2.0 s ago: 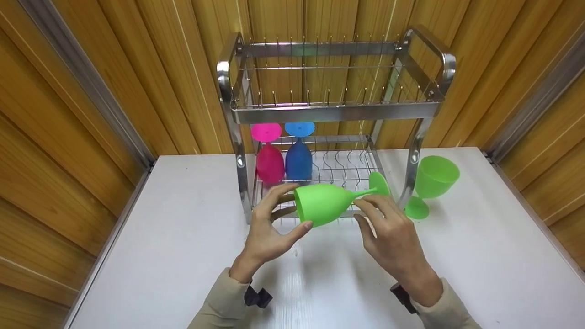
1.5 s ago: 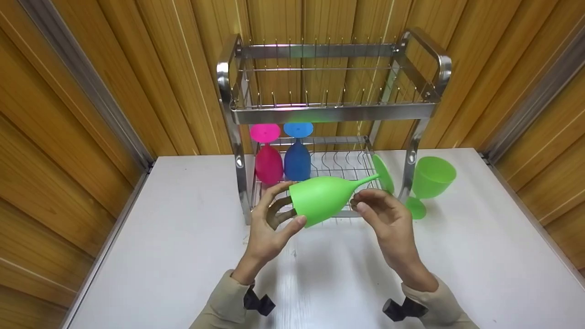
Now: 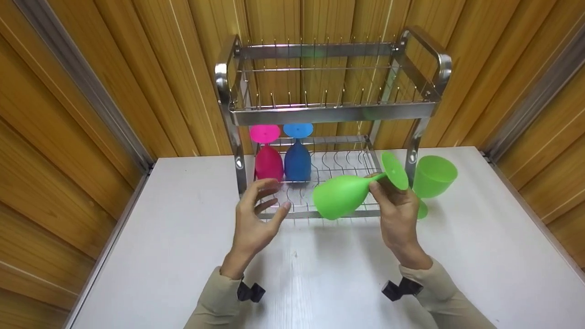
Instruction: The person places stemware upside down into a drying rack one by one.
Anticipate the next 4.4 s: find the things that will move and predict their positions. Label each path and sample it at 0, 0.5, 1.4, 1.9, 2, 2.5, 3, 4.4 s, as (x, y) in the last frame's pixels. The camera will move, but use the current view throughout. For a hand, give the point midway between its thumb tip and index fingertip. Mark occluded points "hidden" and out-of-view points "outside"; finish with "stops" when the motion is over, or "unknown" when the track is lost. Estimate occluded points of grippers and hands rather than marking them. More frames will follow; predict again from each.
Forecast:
green plastic wine glass: (350, 192) (342, 172) (330, 158) stops
left hand: (289, 195) (246, 181) (249, 185) stops
right hand: (379, 180) (361, 159) (339, 142) (335, 140) (334, 139) (332, 141) (335, 143) (404, 206)

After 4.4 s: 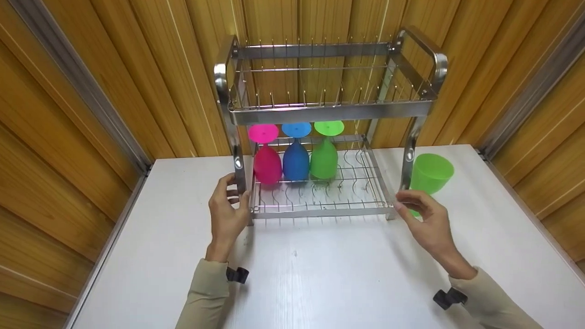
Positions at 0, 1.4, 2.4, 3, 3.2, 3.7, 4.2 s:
green plastic wine glass: (428, 180) (428, 180) (450, 168) (468, 152) (453, 154) (392, 181) (365, 199)
left hand: (249, 185) (250, 185) (249, 185) (248, 182) (256, 183) (291, 196) (313, 209)
right hand: (402, 203) (423, 196) (448, 184) (462, 169) (457, 170) (420, 187) (394, 198)

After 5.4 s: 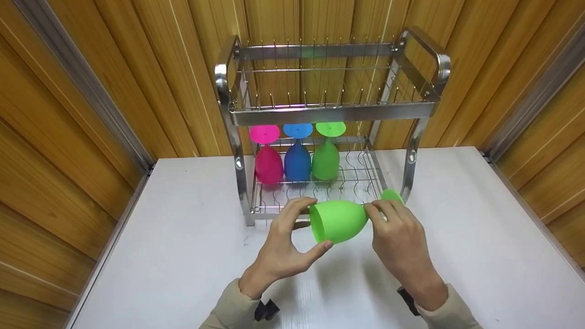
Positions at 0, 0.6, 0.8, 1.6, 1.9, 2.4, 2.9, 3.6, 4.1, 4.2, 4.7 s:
green plastic wine glass: (346, 219) (339, 216) (333, 207) (346, 209) (352, 213) (353, 214) (362, 196) (365, 168) (360, 160) stops
left hand: (330, 225) (320, 218) (312, 211) (317, 214) (322, 217) (322, 218) (297, 202) (248, 182) stops
right hand: (379, 214) (368, 214) (363, 216) (379, 201) (386, 203) (386, 204) (389, 179) (377, 149) (371, 142) stops

